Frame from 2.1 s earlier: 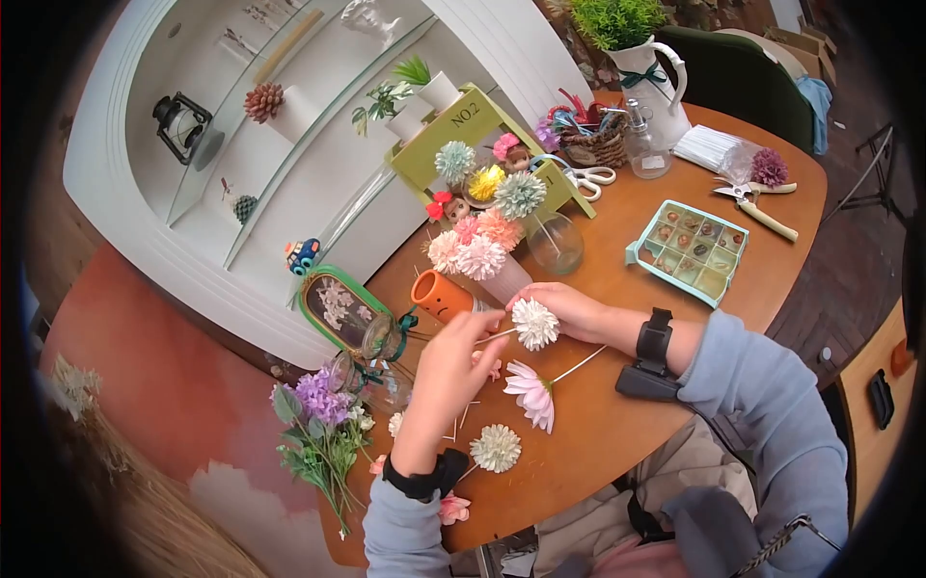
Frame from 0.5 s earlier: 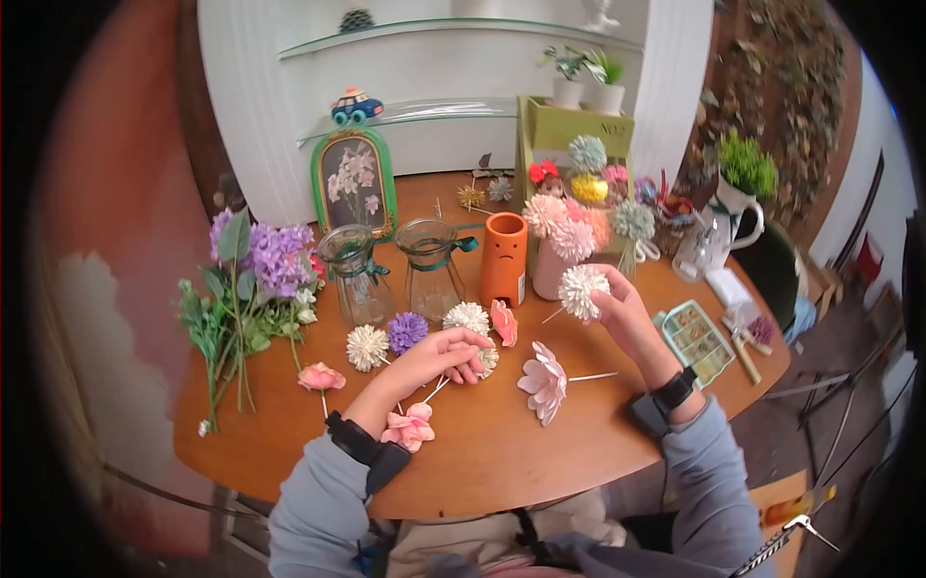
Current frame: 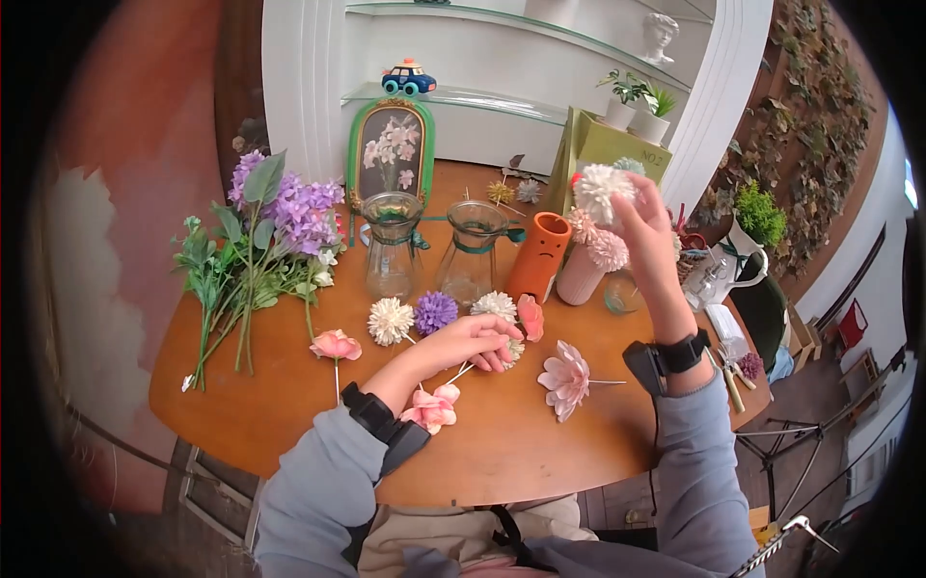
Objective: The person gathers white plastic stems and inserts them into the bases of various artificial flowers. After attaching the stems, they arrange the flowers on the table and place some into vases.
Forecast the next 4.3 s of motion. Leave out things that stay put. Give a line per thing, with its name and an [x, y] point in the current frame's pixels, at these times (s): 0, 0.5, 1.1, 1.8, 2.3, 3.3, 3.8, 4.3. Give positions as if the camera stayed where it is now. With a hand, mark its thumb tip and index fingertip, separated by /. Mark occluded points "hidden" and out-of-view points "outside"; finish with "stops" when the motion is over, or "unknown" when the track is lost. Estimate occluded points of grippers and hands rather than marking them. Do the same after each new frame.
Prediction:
white pompom flower: [602, 192] [545, 219] stops
coral pink rose: [530, 318] [531, 317] [524, 335] [525, 366] [524, 374] [528, 360] [541, 353] [541, 352]
greenish ivory pompom flower: [511, 348] [503, 347] [499, 349] [493, 375] stops
left hand: [506, 333]/[518, 338] [496, 314]/[505, 310] [492, 332]/[496, 316] [488, 350]/[511, 334] [477, 337]/[499, 325] [483, 334]/[498, 326] [493, 354]/[501, 338] [494, 353]/[494, 347]
right hand: [615, 196]/[616, 176] [567, 294]/[564, 270] [559, 335]/[537, 321] [540, 371]/[532, 352] [537, 375]/[531, 359] [547, 347]/[544, 347] [557, 332]/[549, 324] [555, 348]/[545, 329]

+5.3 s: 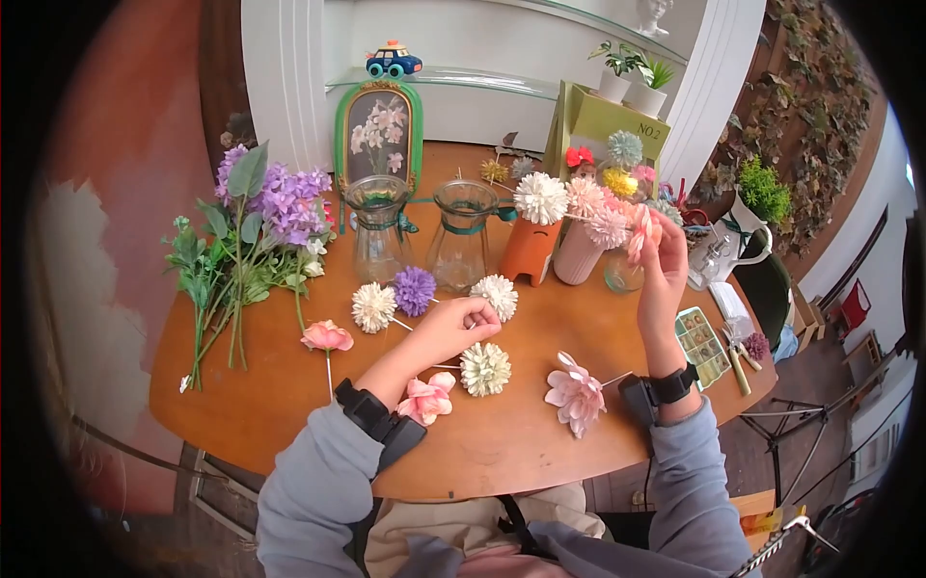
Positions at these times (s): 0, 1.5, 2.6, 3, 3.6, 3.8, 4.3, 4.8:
coral pink rose: [642, 234] [567, 203] [567, 203] hidden hidden hidden hidden hidden
large pale pink dahlia: [574, 394] [582, 402] [592, 179] [549, 200] stops
white pompom flower: [495, 296] [492, 297] [491, 297] [492, 297] [501, 295] [509, 313] [533, 192] [455, 194]
left hand: [497, 331]/[491, 329] [496, 330]/[493, 327] [497, 328]/[494, 326] [496, 330]/[493, 327] [481, 306]/[483, 283] [485, 313]/[485, 290] [481, 306]/[484, 296] [480, 308]/[484, 299]
right hand: [644, 238]/[649, 213] [578, 408]/[561, 374] [600, 166]/[601, 150] [565, 203]/[572, 185] [532, 296]/[517, 275] [527, 323]/[508, 281] [561, 221]/[542, 194] [475, 296]/[449, 258]

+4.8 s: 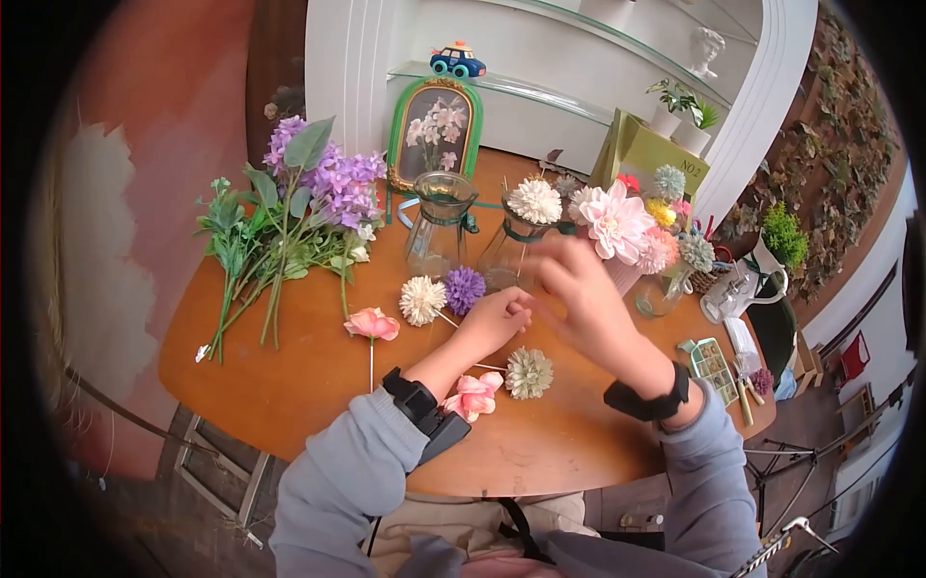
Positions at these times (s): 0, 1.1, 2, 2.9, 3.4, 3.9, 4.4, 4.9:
greenish ivory pompom flower: [528, 373] [575, 210] hidden [560, 218] stops
cream pompom flower: [422, 299] [422, 299] [422, 299] [456, 218] [530, 188] [522, 209] stops
peach pink rose: [372, 324] [372, 324] [372, 324] [372, 324] [372, 324] [372, 324] [370, 289] [470, 145]
left hand: [527, 315]/[530, 306] [528, 314]/[532, 310] [528, 316]/[532, 311] [551, 317]/[556, 314] [551, 316]/[558, 316] [539, 326]/[545, 324] [548, 326]/[555, 323] [552, 331]/[554, 330]
right hand: [541, 301]/[526, 262] [587, 205]/[576, 197] [516, 236]/[490, 207] [486, 236]/[480, 221] [549, 209]/[549, 201] [452, 332]/[444, 314] [411, 327]/[389, 299] [489, 215]/[489, 169]

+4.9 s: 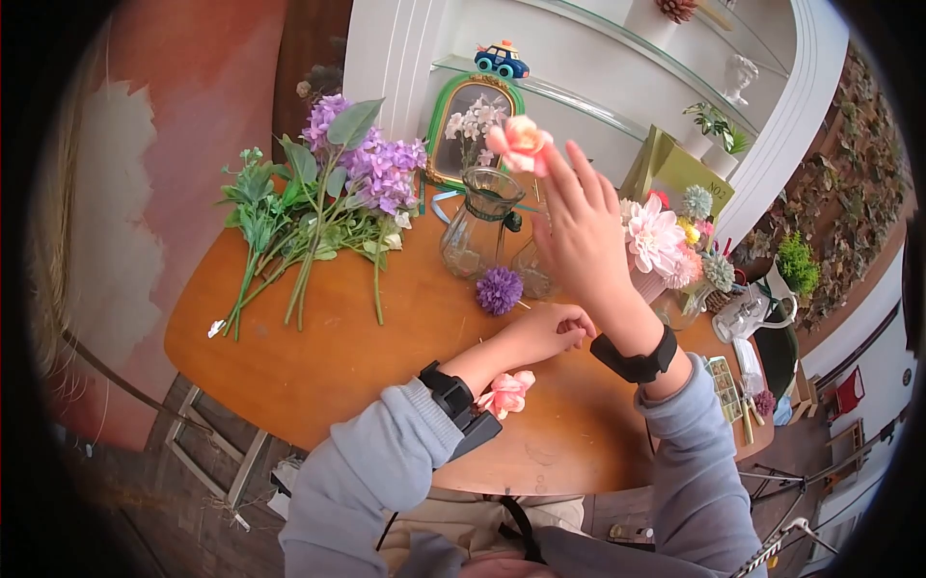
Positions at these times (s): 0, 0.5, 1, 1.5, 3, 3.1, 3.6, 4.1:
peach pink rose: [519, 144] [476, 179] stops
pink rose: [506, 393] [506, 393] [509, 392] [523, 210] [498, 181] [502, 181] [499, 177] [510, 186]
left hand: [584, 335]/[584, 334] [579, 321]/[582, 314] [522, 403]/[517, 357] [529, 174]/[531, 178] [483, 186]/[483, 169] [484, 181]/[492, 169] [477, 181]/[480, 169] [523, 294]/[534, 278]
right hand: [542, 215]/[548, 170] [567, 306]/[563, 293] [612, 331]/[600, 348] [610, 336]/[598, 346] stops

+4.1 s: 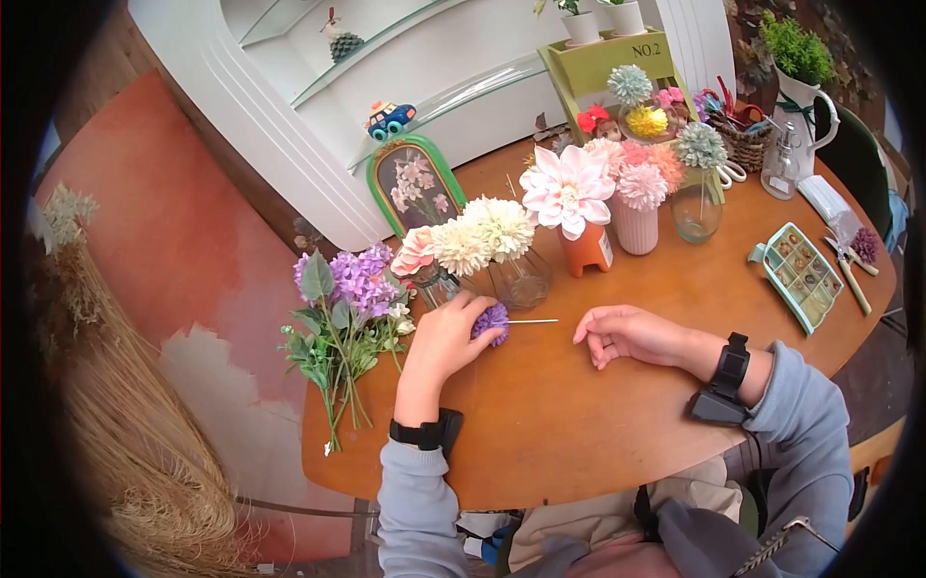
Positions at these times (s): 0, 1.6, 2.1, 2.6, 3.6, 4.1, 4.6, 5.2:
purple pompom flower: [492, 324] [347, 252] [397, 235] stops
left hand: [489, 326]/[491, 306] [362, 275]/[364, 254] [396, 268]/[393, 252] [398, 269]/[395, 264] [412, 267]/[406, 265] [408, 268]/[402, 266] [411, 264]/[404, 262] [412, 265]/[408, 259]

